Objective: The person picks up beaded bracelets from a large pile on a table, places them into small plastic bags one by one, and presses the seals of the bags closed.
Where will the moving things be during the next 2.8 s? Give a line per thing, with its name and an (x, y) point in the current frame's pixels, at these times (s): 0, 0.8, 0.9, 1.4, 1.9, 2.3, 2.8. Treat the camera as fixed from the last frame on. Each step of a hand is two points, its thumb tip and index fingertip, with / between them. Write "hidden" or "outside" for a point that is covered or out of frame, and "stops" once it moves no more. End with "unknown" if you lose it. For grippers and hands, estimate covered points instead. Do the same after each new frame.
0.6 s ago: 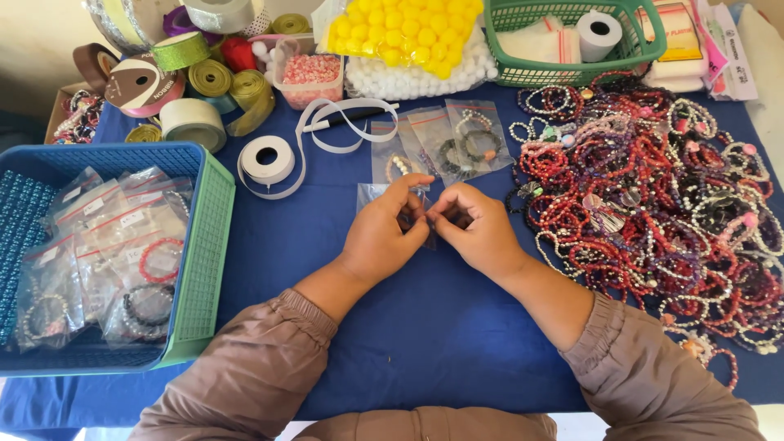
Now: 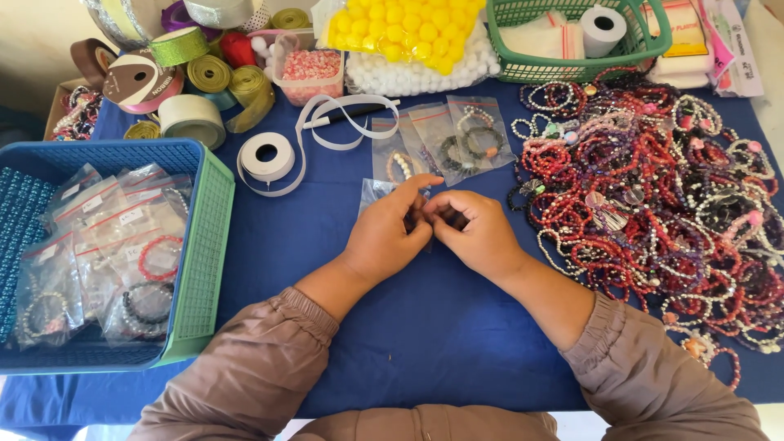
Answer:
small clear plastic zip bag: (401, 213) (424, 225) (425, 226) (416, 238) (418, 248) (424, 253) (456, 261)
left hand: (425, 222)/(438, 181) (417, 205)/(427, 183) (416, 205)/(425, 182) (418, 207)/(428, 192) (422, 210)/(434, 192) (413, 209)/(434, 191) (429, 216)/(431, 213)
right hand: (430, 219)/(427, 210) (452, 204)/(440, 204) (448, 208)/(438, 203) (440, 210)/(439, 206) (439, 215)/(437, 212) (439, 216)/(437, 210) (444, 214)/(446, 216)

